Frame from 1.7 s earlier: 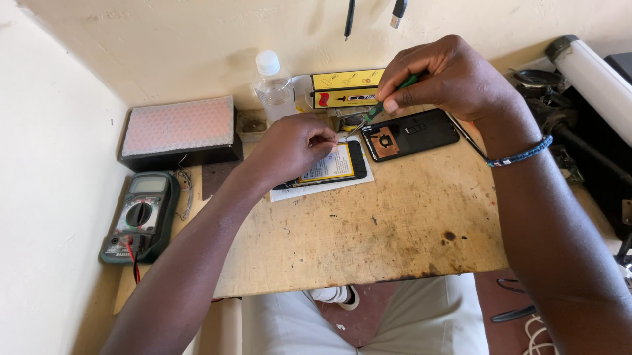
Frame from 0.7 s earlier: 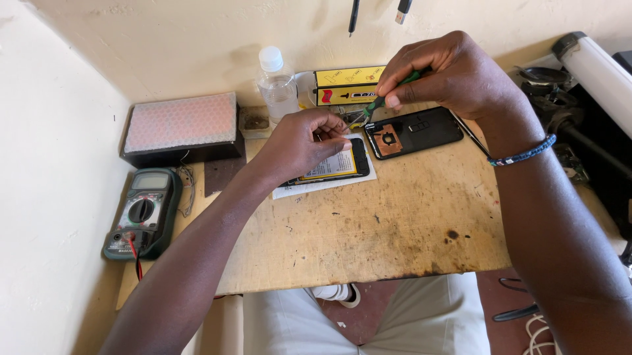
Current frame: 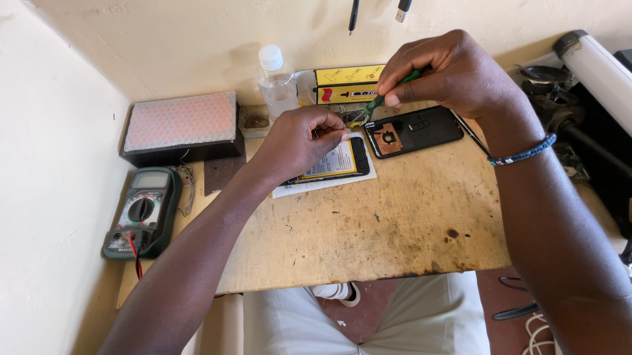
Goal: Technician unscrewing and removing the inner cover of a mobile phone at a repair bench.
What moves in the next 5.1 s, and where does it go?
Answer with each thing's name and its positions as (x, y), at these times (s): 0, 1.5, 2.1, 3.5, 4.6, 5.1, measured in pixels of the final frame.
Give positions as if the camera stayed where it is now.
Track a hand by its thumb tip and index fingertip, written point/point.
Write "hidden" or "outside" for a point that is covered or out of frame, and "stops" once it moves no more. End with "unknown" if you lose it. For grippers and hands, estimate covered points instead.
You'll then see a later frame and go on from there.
green-handled screwdriver: (381, 100) (367, 112) (363, 109) (422, 165) (465, 204) (465, 204)
black phone back cover with copper patch: (415, 132) (415, 132) (415, 132) (415, 132) (418, 143) (428, 137)
opened phone with yellow battery: (324, 162) (325, 161) (324, 161) (333, 164) (328, 172) (325, 175)
left hand: (347, 134)/(344, 130) (346, 174)/(346, 143) (343, 183)/(348, 141) (351, 191)/(350, 139) (344, 148)/(348, 145) (346, 130)/(352, 131)
right hand: (384, 104)/(379, 90) (351, 114)/(346, 95) (358, 107)/(340, 94) (434, 154)/(422, 149) (421, 122)/(421, 117) (444, 116)/(439, 114)

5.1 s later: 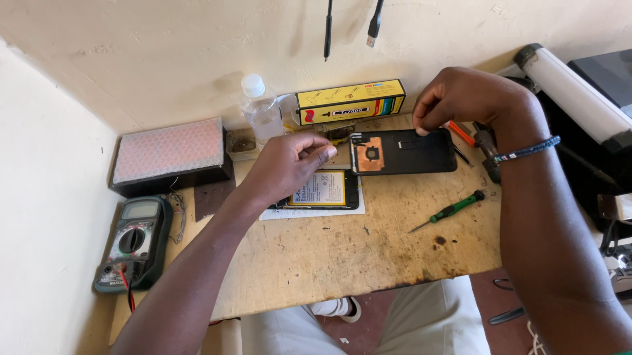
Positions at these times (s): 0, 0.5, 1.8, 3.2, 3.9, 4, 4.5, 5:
green-handled screwdriver: (449, 210) (449, 210) (449, 210) (412, 164) (425, 152) (434, 147) (432, 144) (430, 140)
black phone back cover with copper patch: (404, 152) (359, 163) (357, 206) (350, 208) (350, 208) (350, 208) (343, 200) (339, 202)
left hand: (328, 150)/(334, 150) (314, 147)/(321, 149) (353, 154)/(355, 151) (381, 150)/(382, 149) (363, 140)/(372, 139) (350, 137)/(362, 139) (303, 154)/(313, 154) (310, 163)/(304, 165)
right hand: (419, 130)/(414, 128) (389, 149)/(386, 151) (408, 130)/(408, 127) (408, 159)/(408, 149) (417, 149)/(418, 145) (422, 140)/(427, 139) (359, 153)/(362, 156) (334, 155)/(340, 158)

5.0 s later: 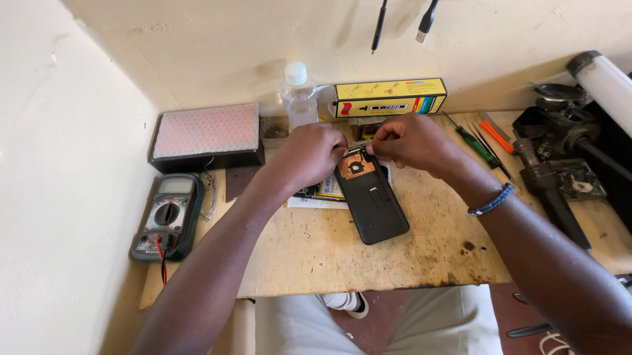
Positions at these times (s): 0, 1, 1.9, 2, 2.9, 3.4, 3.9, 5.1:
black phone back cover with copper patch: (371, 195) (369, 192) (369, 192) (369, 192) (353, 192) (346, 189) (335, 188) (342, 162)
small SIM card tray: (377, 198) (373, 191) (394, 167) (408, 164) hidden hidden hidden hidden
left hand: (345, 154)/(337, 155) (347, 149)/(338, 152) (346, 146)/(341, 152) (343, 145)/(341, 148) (345, 132)/(350, 130) (352, 146)/(354, 117) (358, 141)/(355, 109) (365, 150)/(364, 133)
right hand: (370, 148)/(375, 151) (364, 192)/(366, 177) (393, 163)/(394, 152) (405, 161)/(407, 151) (363, 152)/(357, 147) (360, 154)/(360, 151) (360, 158)/(360, 155) (376, 126)/(374, 128)

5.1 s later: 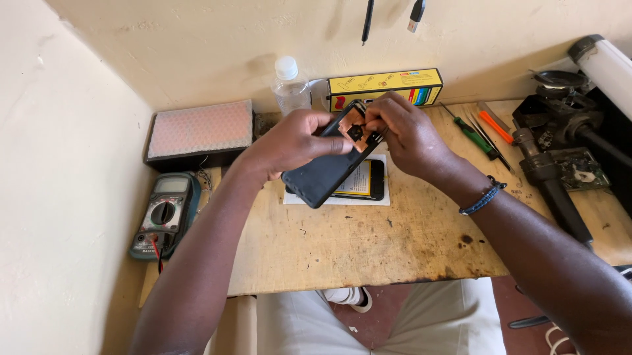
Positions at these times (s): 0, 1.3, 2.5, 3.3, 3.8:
black phone back cover with copper patch: (332, 158) (328, 149) stops
left hand: (356, 144)/(356, 128) (337, 151)/(341, 143) (331, 144)/(339, 136) (336, 145)/(337, 142) (329, 147)/(328, 145)
right hand: (368, 120)/(366, 122) (351, 142)/(356, 142) (359, 140)/(358, 146) (352, 146)/(348, 152) (357, 144)/(344, 152)

